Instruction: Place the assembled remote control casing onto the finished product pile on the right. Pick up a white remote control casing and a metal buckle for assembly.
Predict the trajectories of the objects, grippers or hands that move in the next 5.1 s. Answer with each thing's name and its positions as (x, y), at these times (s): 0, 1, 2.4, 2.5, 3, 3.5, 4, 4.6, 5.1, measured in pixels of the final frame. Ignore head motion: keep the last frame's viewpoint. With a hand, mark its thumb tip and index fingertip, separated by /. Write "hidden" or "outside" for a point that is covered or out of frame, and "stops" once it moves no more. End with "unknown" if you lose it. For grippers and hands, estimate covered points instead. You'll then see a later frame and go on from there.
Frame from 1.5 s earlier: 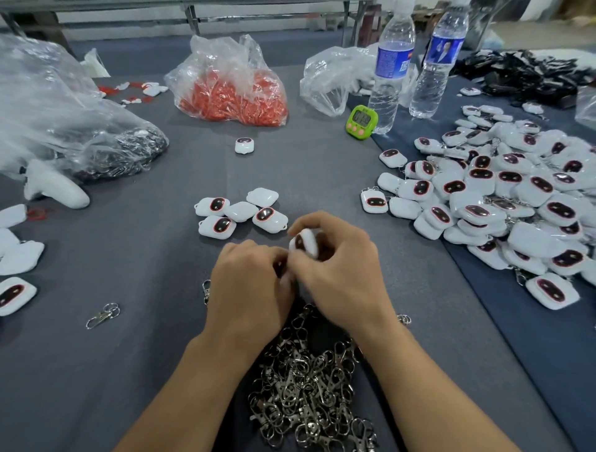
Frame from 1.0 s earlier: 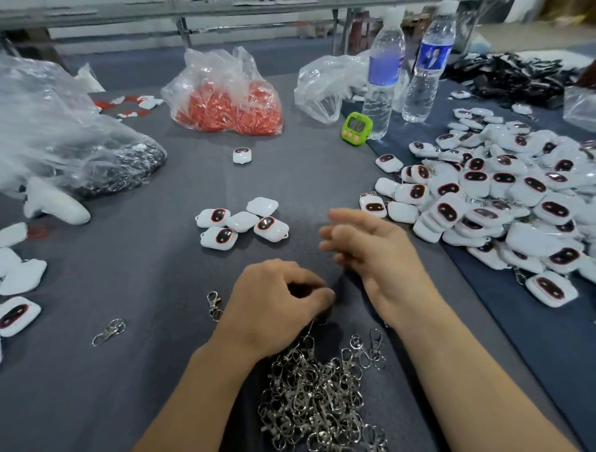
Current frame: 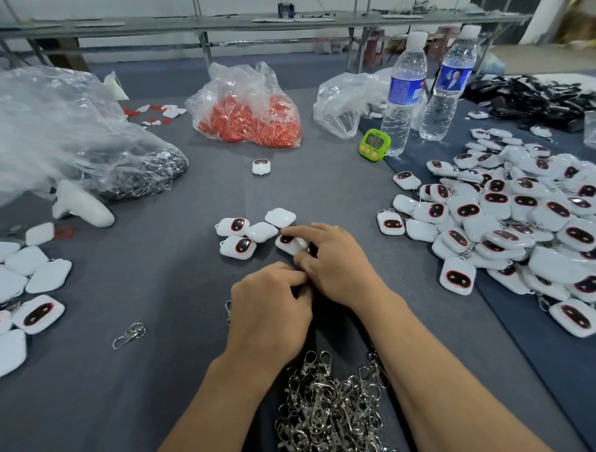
white remote control casing: (291, 243) (337, 265) (313, 285) (313, 285) (342, 263) (348, 259) (343, 262) (347, 261) (340, 266)
metal buckle clasp: hidden (298, 282) hidden hidden (303, 268) (310, 268) (303, 266) (307, 269) (303, 274)
left hand: (308, 284)/(310, 288) (292, 272)/(301, 257) (284, 277)/(293, 253) (285, 278)/(293, 254) (303, 273)/(313, 254) (304, 260)/(311, 255) (298, 259)/(305, 258) (306, 270)/(312, 264) (301, 269)/(310, 270)
right hand: (302, 251)/(282, 229) (326, 275)/(320, 264) (291, 283)/(291, 278) (293, 282)/(295, 282) (303, 258)/(306, 261) (304, 261)/(307, 269) (302, 267)/(301, 263) (308, 261)/(306, 259) (306, 267)/(302, 260)

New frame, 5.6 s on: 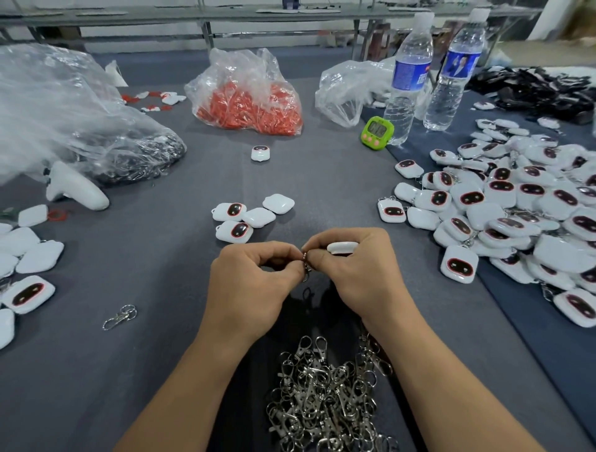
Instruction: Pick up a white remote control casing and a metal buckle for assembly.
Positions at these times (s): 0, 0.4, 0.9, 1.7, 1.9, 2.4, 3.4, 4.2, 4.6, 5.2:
white remote control casing: (342, 248) (346, 247) (356, 237) (332, 241) (325, 250) (325, 259) (338, 250) (338, 244) (330, 248) (321, 252)
metal buckle clasp: (305, 265) (310, 272) (298, 255) (309, 274) (308, 274) (304, 272) (321, 263) (311, 269) (309, 256) (304, 265)
left hand: (302, 264)/(309, 258) (310, 271)/(315, 259) (292, 251)/(297, 252) (309, 276)/(310, 270) (308, 278)/(312, 269) (308, 273)/(308, 272) (320, 254)/(320, 249) (317, 251)/(321, 261) (315, 256)/(315, 266) (302, 266)/(295, 281)
right hand: (307, 255)/(302, 251) (309, 258)/(306, 256) (315, 245)/(314, 230) (318, 243)/(317, 228) (323, 253)/(314, 234) (325, 260)/(310, 245) (336, 252)/(322, 245) (335, 245)/(325, 234) (327, 243)/(317, 238) (318, 244)/(310, 240)

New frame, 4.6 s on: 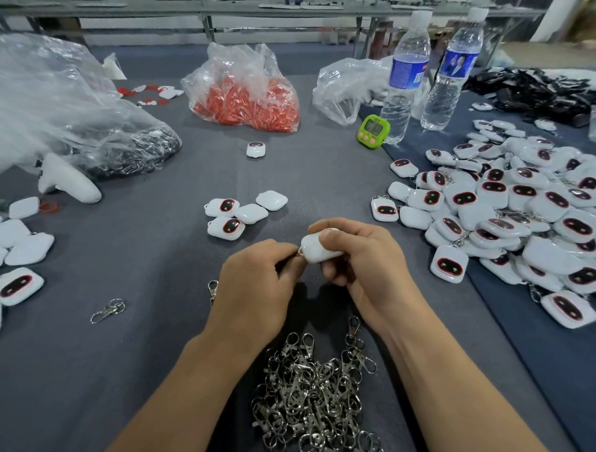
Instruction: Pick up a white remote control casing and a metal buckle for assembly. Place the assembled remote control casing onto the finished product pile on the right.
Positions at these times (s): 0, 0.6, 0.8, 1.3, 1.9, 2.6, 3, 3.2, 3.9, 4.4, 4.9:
white remote control casing: (320, 245) (312, 249) (318, 240) (307, 246) (313, 245) hidden hidden hidden hidden hidden hidden
white remote control casing: (271, 200) (271, 200) (271, 200) (271, 200) (271, 200) (271, 200) (271, 200) (267, 196) (335, 240) (356, 246) (359, 240)
white remote control casing: (225, 227) (225, 227) (225, 227) (225, 227) (225, 227) (225, 227) (234, 230) (243, 232) (233, 236) stops
metal buckle clasp: hidden hidden hidden hidden hidden hidden hidden hidden (335, 306) (311, 261) (316, 258)
left hand: (305, 254)/(305, 263) (292, 263)/(286, 278) (302, 246)/(311, 253) (292, 271)/(283, 294) (292, 256)/(290, 278) (267, 249)/(265, 230) (225, 244)/(234, 229) (222, 244)/(232, 225) (332, 301)/(342, 277) (300, 261)/(309, 256) (306, 269)/(314, 253)
right hand: (318, 241)/(307, 235) (308, 241)/(300, 237) (323, 231)/(308, 228) (306, 236)/(300, 227) (308, 243)/(304, 234) (360, 220)/(350, 177) (287, 246)/(280, 212) (273, 225)/(269, 181) (348, 236)/(324, 226) (319, 263)/(344, 249) (321, 259)/(358, 241)

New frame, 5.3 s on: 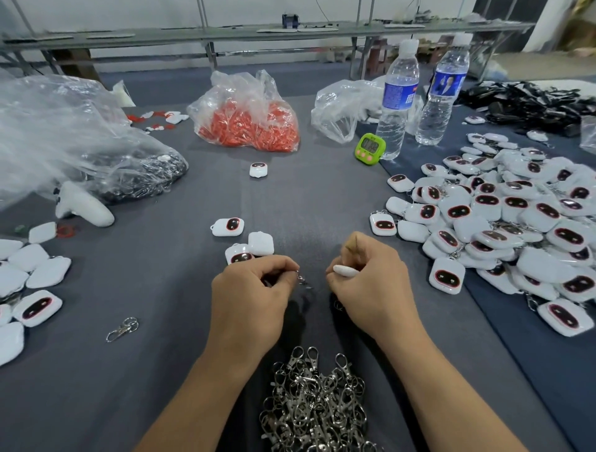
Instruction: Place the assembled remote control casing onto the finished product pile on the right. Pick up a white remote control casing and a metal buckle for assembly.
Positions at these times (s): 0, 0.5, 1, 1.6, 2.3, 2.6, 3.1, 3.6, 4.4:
white remote control casing: (346, 270) (336, 274) (351, 268) (343, 276) (345, 269) (341, 270) (340, 271) (322, 265) (321, 275)
metal buckle clasp: (303, 281) (306, 290) (313, 278) (312, 285) (314, 288) (313, 283) (294, 276) (299, 282) (307, 291)
left hand: (295, 272)/(303, 270) (297, 280)/(312, 254) (308, 272)/(315, 266) (308, 276)/(313, 269) (310, 285)/(315, 274) (309, 290)/(316, 286) (288, 273)/(289, 272) (306, 295)/(309, 292) (309, 292)/(312, 291)
right hand: (333, 274)/(345, 272) (310, 278)/(302, 278) (319, 278)/(311, 275) (317, 278)/(313, 278) (317, 286)/(308, 282) (314, 285)/(305, 283) (321, 281)/(316, 258) (326, 269)/(325, 252) (326, 271)/(319, 264)

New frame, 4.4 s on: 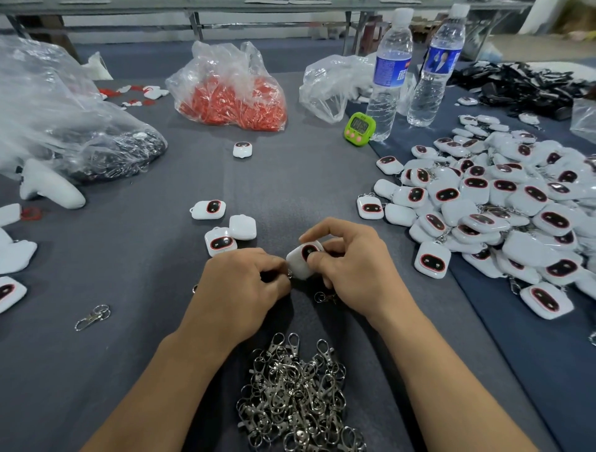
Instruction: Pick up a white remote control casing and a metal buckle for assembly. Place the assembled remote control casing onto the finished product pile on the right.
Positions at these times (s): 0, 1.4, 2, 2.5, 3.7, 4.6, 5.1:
white remote control casing: (304, 259) (316, 243) (314, 240) (304, 245) (464, 167) (507, 205) (507, 205)
metal buckle clasp: (290, 275) (303, 267) (300, 268) (286, 255) hidden hidden hidden
metal buckle clasp: (325, 298) (325, 298) (325, 298) (325, 298) (325, 298) (294, 259) (290, 257)
left hand: (292, 276)/(295, 275) (301, 250)/(314, 247) (298, 247)/(312, 246) (283, 256)/(284, 271) (296, 264)/(295, 252) (289, 247)/(286, 249) (260, 244)/(260, 234)
right hand: (310, 255)/(302, 248) (319, 244)/(312, 230) (318, 237)/(311, 225) (308, 238)/(305, 229) (402, 191)/(378, 175) (313, 231)/(291, 214) (259, 250)/(242, 226)

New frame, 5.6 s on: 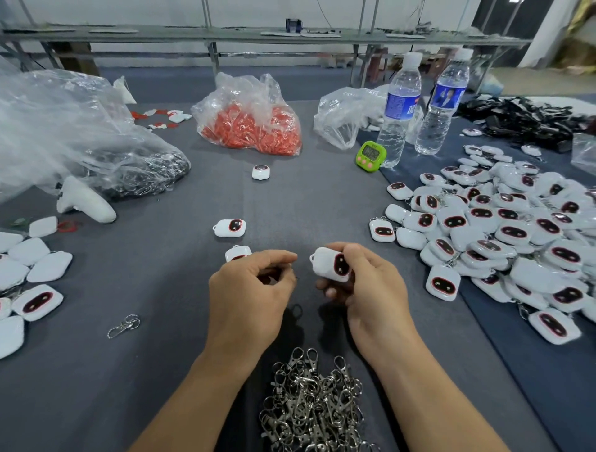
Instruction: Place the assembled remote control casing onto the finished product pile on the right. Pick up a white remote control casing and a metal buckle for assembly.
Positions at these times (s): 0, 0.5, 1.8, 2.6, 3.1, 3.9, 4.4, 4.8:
white remote control casing: (331, 264) (329, 271) (335, 273) (339, 268) (344, 270) (327, 266) (322, 275) (323, 278)
metal buckle clasp: (306, 274) (303, 273) (305, 275) (308, 274) (310, 284) (295, 286) stops
left hand: (291, 270)/(299, 255) (295, 273)/(310, 260) (301, 273)/(305, 268) (305, 278)/(311, 274) (305, 283)/(314, 282) (303, 290)/(304, 290) stops
right hand: (340, 250)/(324, 253) (301, 278)/(296, 264) (306, 273)/(302, 272) (311, 267)/(308, 269) (310, 272)/(307, 273) (323, 273)/(325, 249) (323, 275)/(317, 265) (325, 278)/(317, 266)

